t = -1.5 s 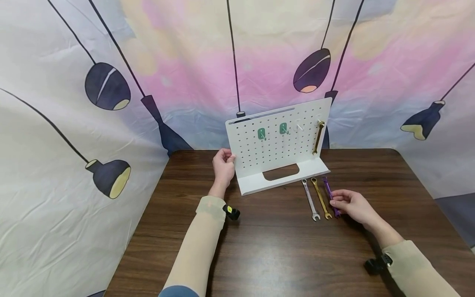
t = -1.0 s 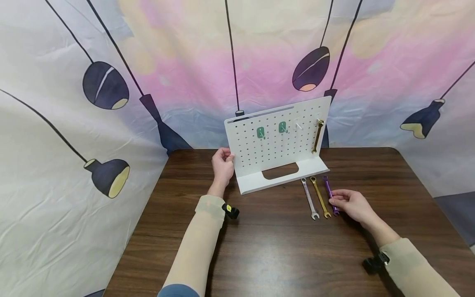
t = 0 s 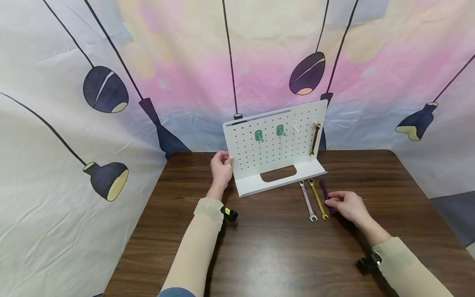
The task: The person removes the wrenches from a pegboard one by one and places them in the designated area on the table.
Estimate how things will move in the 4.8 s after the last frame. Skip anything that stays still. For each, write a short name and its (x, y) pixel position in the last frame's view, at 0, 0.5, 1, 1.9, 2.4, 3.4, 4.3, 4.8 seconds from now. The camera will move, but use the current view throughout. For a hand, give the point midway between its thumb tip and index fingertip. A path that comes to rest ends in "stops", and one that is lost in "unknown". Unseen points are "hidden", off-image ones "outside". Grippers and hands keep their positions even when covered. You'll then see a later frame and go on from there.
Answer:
right hand: (323, 200) (323, 201) (323, 201) (322, 173) (320, 166) (309, 143) (309, 145) (308, 147)

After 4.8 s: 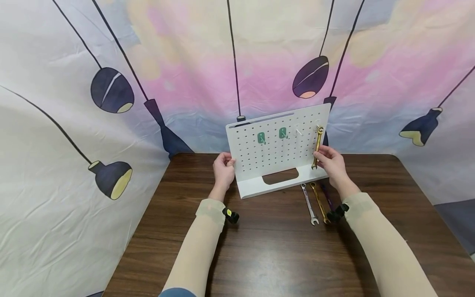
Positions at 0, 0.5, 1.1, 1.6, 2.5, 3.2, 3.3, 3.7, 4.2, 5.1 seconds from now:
gold wrench: (318, 148) (320, 149) (324, 151) (325, 151) (330, 157) (337, 182) (339, 186) (343, 195) (342, 198) (340, 200)
right hand: (311, 150) (313, 150) (317, 152) (320, 152) (324, 159) (331, 183) (332, 186) (336, 194) (336, 199) (335, 201)

